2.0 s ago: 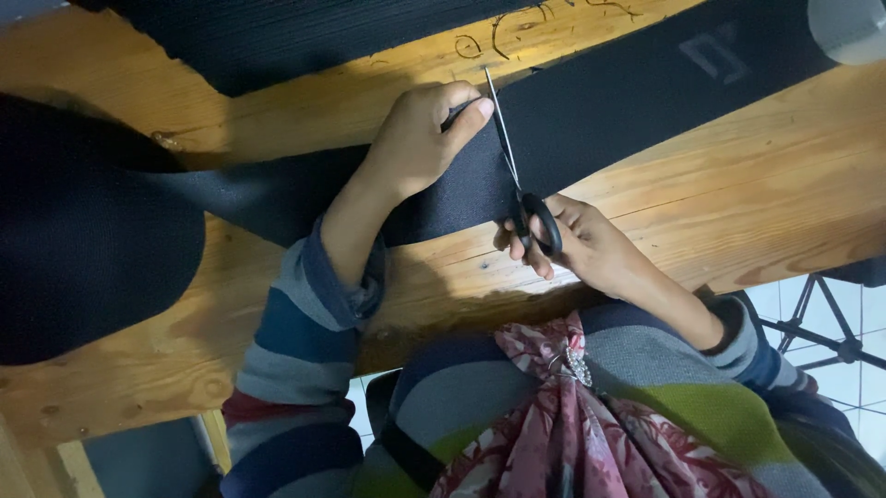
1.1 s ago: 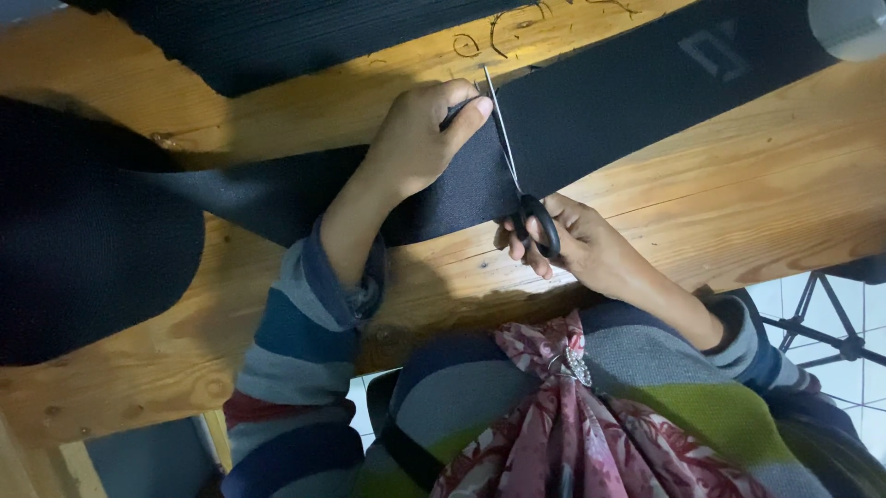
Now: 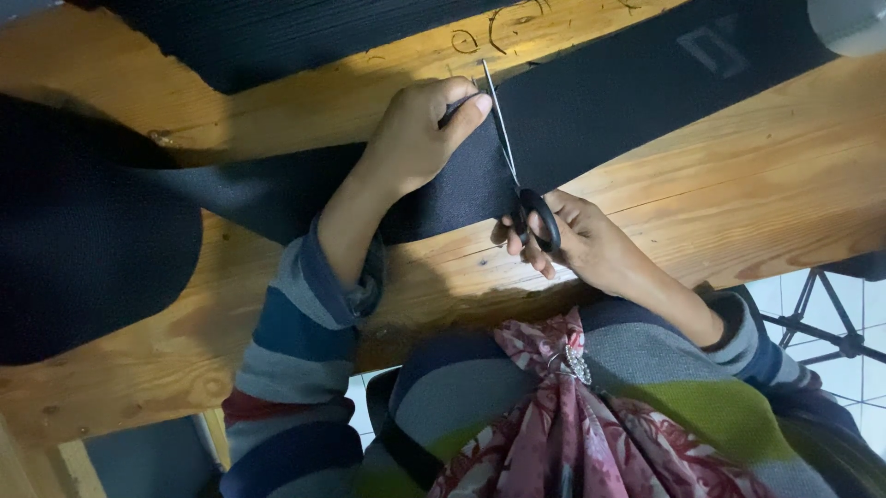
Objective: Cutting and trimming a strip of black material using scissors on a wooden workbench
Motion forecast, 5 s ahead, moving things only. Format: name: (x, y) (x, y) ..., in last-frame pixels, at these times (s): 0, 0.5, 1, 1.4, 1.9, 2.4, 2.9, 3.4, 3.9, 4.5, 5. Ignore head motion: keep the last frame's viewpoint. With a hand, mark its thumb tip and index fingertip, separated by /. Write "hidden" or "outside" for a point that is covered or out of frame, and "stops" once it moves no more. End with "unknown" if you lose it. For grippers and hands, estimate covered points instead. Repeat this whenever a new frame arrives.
right hand: (533, 214)/(512, 228) (531, 213)/(526, 244) (530, 215)/(514, 231) (532, 212)/(516, 240) (533, 214)/(514, 243) (532, 216)/(519, 240) (526, 214)/(516, 241) (533, 208)/(512, 242) (531, 211)/(521, 246) (534, 216)/(534, 234) (531, 211)/(514, 245)

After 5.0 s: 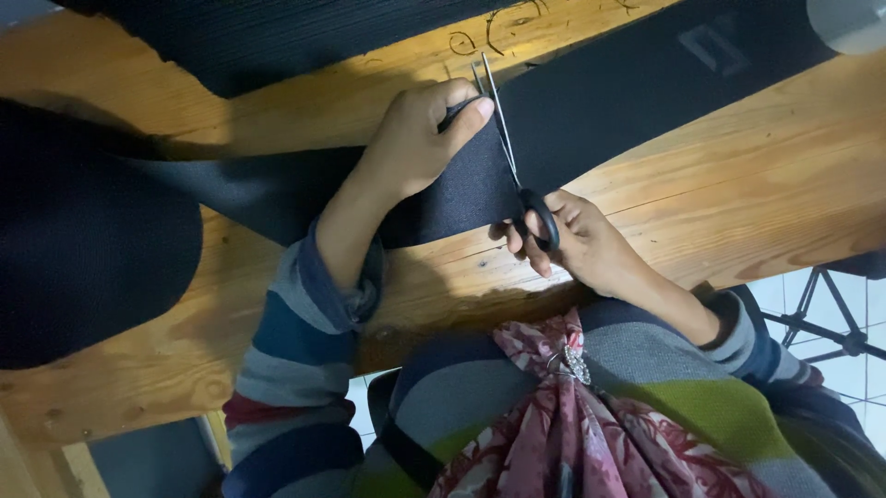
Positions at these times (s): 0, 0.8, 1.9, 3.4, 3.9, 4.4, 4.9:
left hand: (487, 103)/(463, 131) (492, 106)/(460, 134) (493, 109)/(469, 135) (497, 114)/(459, 139) stops
right hand: (529, 211)/(513, 245) (526, 208)/(508, 241) (535, 208)/(523, 240) (531, 208)/(532, 235) (531, 211)/(536, 235) (529, 212)/(527, 238) (528, 212)/(535, 239)

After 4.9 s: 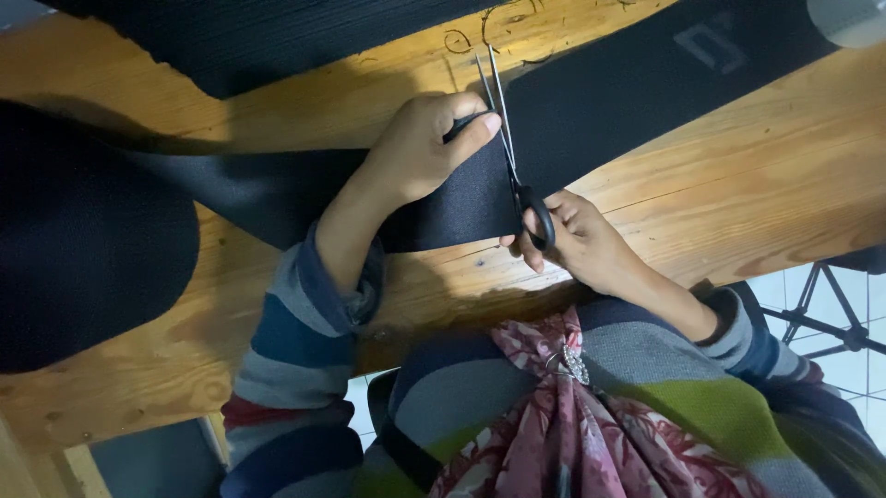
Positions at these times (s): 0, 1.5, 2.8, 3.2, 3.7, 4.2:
black-handled scissors: (514, 174) (526, 154) (461, 257) (452, 262) (454, 254) (453, 272)
roll of black webbing: (113, 225) (115, 223) (74, 198) (69, 187) (79, 194) (97, 198)
left hand: (497, 119)/(467, 147) (507, 146)/(498, 160) (427, 85)/(430, 81) (451, 89)/(437, 83) (464, 116)/(429, 139) (463, 117)/(452, 110)
right hand: (526, 212)/(533, 238) (526, 201)/(529, 213) (493, 270)/(481, 256) (499, 283)/(494, 256) (497, 273)/(496, 243) (498, 285)/(495, 250)

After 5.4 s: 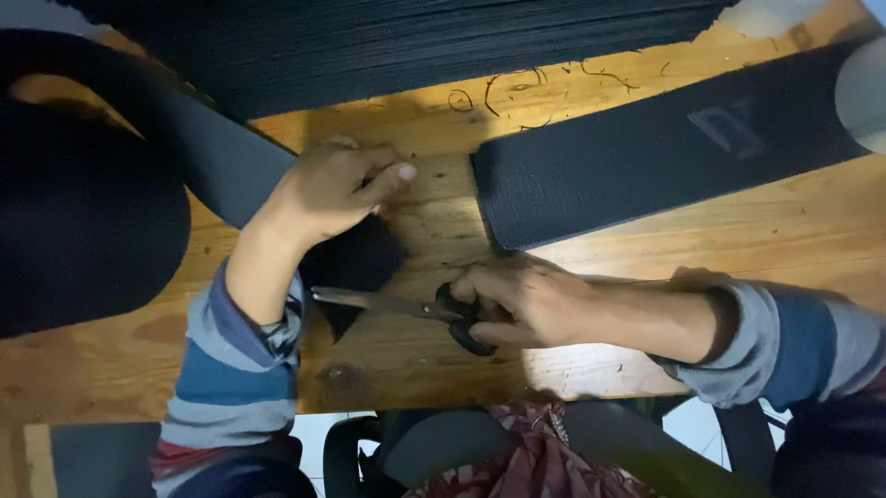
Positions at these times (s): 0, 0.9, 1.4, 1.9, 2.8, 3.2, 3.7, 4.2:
black-handled scissors: (426, 308) (433, 269) (553, 102) (524, 104) (511, 110) (494, 119) (490, 143) (513, 110)
roll of black webbing: (94, 183) (74, 199) (83, 213) (80, 180) (66, 186) stops
stack of black strips with logo: (692, 144) (692, 144) (692, 144) (692, 144) (692, 144) (692, 144) (676, 146) (623, 151)
left hand: (413, 165)/(393, 188) (287, 294)/(245, 232) (490, 219)/(465, 162) (262, 233)/(216, 189) (432, 182)/(394, 112) (467, 168)/(450, 135) (479, 188)/(468, 145) (440, 170)/(435, 152)
right hand: (476, 332)/(469, 305) (477, 305)/(466, 278) (564, 136)/(558, 143) (546, 165)/(544, 158) (538, 174)/(540, 164) (526, 183)/(534, 180) (509, 197)/(512, 189) (533, 169)/(539, 143)

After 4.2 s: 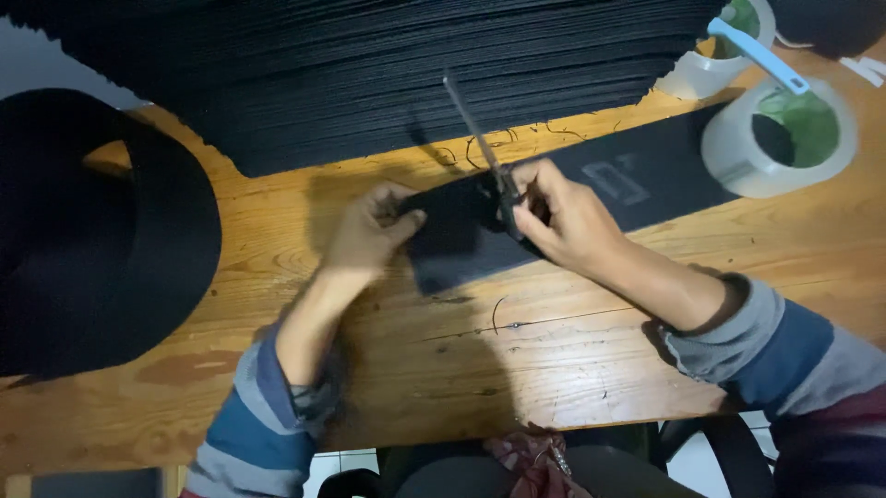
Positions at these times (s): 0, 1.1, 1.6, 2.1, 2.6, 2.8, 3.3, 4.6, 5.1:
black-handled scissors: (490, 163) (483, 168) (480, 183) (500, 146) (501, 154) (501, 156) (505, 154) (501, 151) (504, 147)
stack of black strips with logo: (588, 195) (530, 198) (531, 205) (532, 211) (535, 221) stops
clear tape roll with green core: (778, 137) (711, 156) (707, 152) (716, 152) (705, 180) (705, 180) (678, 180) (784, 141) (784, 141)
left hand: (430, 216)/(426, 200) (375, 192)/(359, 153) (389, 211)/(383, 173) (392, 223)/(393, 186) (382, 229)/(392, 194) (380, 232)/(392, 200) (364, 232)/(392, 199) (350, 229)/(383, 198) (353, 224)/(382, 194)
right hand: (510, 211)/(513, 189) (507, 210)/(511, 191) (512, 210)/(513, 182) (538, 158)/(551, 134) (540, 165)/(540, 152) (537, 165)/(542, 157) (605, 207)/(632, 116) (532, 177)/(522, 140) (526, 219)/(521, 167)

